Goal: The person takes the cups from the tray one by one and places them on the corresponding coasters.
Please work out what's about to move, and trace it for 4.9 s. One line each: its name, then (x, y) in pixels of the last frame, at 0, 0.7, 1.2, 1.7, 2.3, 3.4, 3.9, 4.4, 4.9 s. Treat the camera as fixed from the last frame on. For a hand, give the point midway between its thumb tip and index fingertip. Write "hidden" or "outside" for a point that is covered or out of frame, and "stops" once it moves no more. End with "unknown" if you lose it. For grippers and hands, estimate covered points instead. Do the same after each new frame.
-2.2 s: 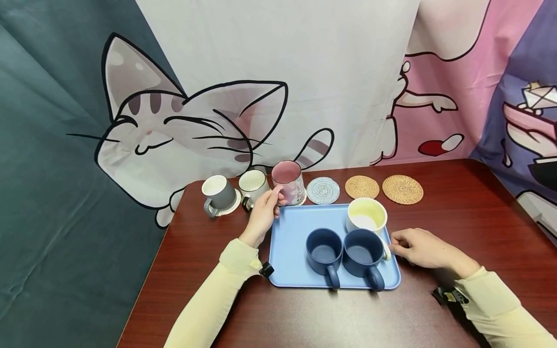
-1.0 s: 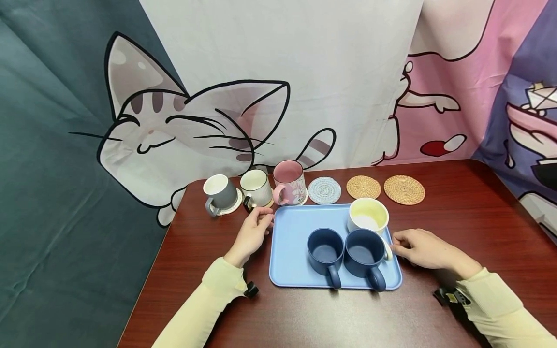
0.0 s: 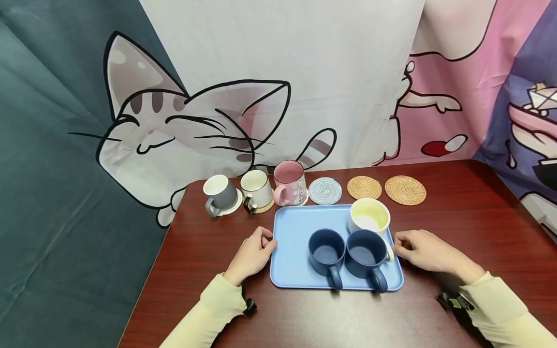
pale yellow cup: (369, 217) (369, 217) (369, 218) (371, 217) (368, 215) (341, 185) (330, 181) stops
right hand: (398, 251) (390, 253) (389, 255) (394, 249) (395, 240) (368, 200) (354, 192) (349, 194) (346, 194)

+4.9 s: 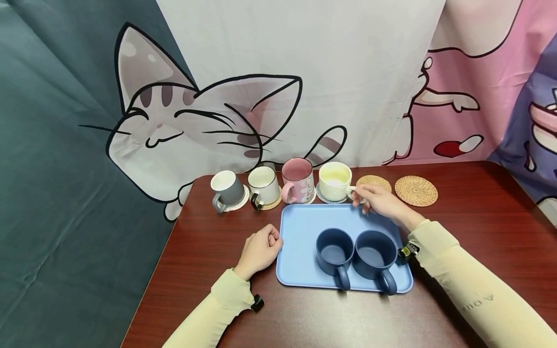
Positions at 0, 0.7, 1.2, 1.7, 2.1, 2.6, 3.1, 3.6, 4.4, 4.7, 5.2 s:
dark blue mug: (375, 254) (375, 254) (375, 254) (375, 254) (375, 254) (375, 254) (375, 255) (375, 255) (376, 249) (377, 245) (382, 229)
right hand: (355, 194) (362, 191) (379, 199) (396, 223) (401, 254) (393, 278) (385, 286) (386, 290) (400, 274) (402, 266) (410, 250)

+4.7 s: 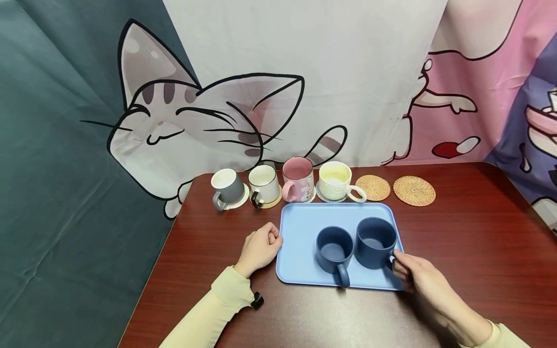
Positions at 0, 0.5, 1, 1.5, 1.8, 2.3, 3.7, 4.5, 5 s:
dark blue mug: (376, 243) (382, 227) (392, 200) (385, 183) (379, 178) stops
right hand: (401, 264) (408, 248) (413, 220) (404, 196) (398, 190) (393, 188) (403, 195) (379, 249) (351, 277)

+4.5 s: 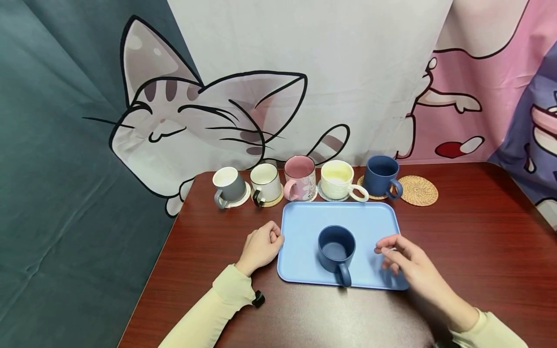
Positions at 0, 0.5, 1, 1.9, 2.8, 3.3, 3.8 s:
dark blue mug: (336, 248) (336, 248) (335, 248) (345, 257) (359, 245) (400, 221) (437, 198)
right hand: (381, 249) (353, 277) (339, 282) (366, 285) (387, 270) (423, 245) (460, 218)

